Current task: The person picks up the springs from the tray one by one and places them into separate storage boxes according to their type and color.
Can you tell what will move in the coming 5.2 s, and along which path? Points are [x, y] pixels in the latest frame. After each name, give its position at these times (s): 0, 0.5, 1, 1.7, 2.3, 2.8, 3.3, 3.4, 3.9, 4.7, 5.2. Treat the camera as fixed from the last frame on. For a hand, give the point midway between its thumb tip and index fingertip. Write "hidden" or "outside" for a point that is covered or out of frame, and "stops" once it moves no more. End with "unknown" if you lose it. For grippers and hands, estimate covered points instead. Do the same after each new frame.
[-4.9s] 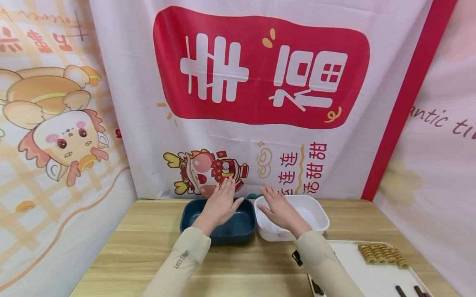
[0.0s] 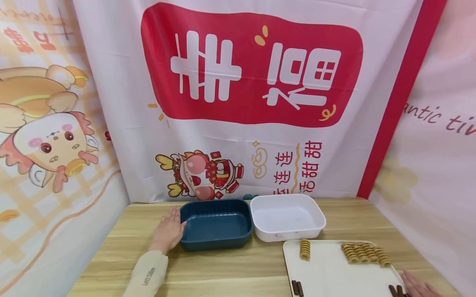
white tray: [344, 275] [330, 275] [313, 275] [296, 276] [282, 279] [270, 281] [265, 280] [263, 280] [256, 280] [248, 267] [248, 267]
yellow spring: [350, 253] [338, 254] [325, 255] [312, 256] [299, 257] [289, 259] [282, 258] [281, 258] [274, 259] stops
yellow spring: [305, 249] [292, 250] [281, 252] [265, 252] [254, 254] [242, 256] [235, 257] [234, 257] [228, 258] stops
right hand: [394, 289] [379, 289] [365, 289] [353, 288] [341, 290] [330, 291] [322, 291] [321, 291] [314, 292] [287, 257] [268, 258]

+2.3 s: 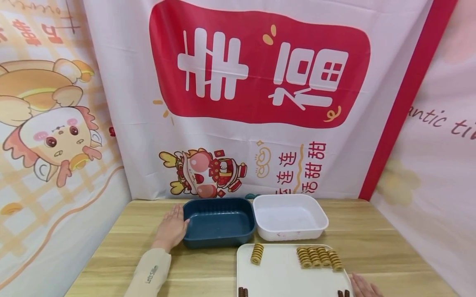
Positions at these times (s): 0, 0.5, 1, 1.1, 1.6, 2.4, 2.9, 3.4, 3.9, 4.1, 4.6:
white tray: [292, 279] [281, 280] [276, 280] [275, 279] [268, 279] [263, 265] stops
yellow spring: [303, 257] [293, 259] [287, 258] [285, 258] [278, 259] stops
yellow spring: [257, 253] [245, 255] [239, 256] [238, 256] [232, 257] stops
right hand: [345, 291] [333, 292] [326, 292] [325, 292] [318, 292] [291, 257] [272, 258] [267, 258] [270, 261] [269, 264] [267, 266]

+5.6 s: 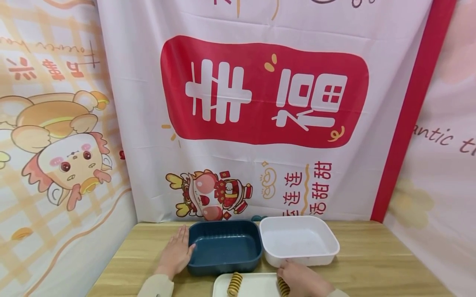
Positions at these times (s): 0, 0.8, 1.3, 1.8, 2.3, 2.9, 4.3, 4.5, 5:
yellow spring: [283, 285] [282, 283] [281, 279] [281, 274] [280, 269] [283, 261] [282, 251] [282, 249] [279, 246]
right hand: [275, 292] [276, 287] [274, 283] [274, 277] [273, 271] [275, 263] [275, 253] [274, 252] [273, 249]

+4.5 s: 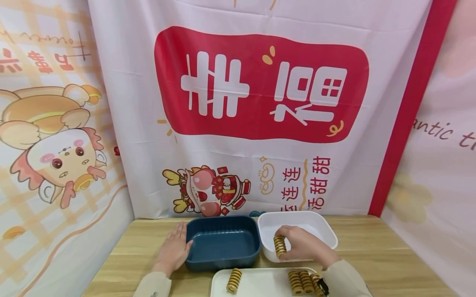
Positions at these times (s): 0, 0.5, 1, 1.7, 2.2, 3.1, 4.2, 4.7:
yellow spring: [280, 246] [278, 243] [277, 239] [274, 236] [274, 234] [270, 239] stops
right hand: [273, 248] [271, 246] [270, 241] [268, 238] [268, 236] [266, 242] stops

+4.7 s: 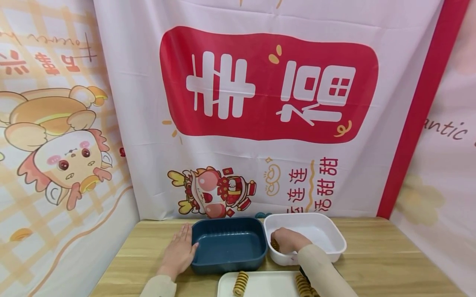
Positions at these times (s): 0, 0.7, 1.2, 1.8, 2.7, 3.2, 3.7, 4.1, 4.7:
right hand: [275, 248] [275, 247] [275, 247] [273, 244] [274, 240] [272, 241] [260, 246] [252, 253] [243, 262]

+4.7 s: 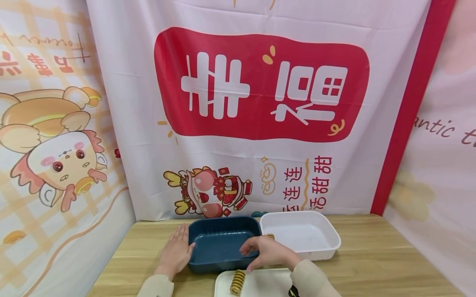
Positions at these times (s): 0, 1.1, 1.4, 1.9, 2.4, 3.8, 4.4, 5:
right hand: [240, 260] [230, 272] [229, 271] [229, 275] [233, 284] [226, 289] stops

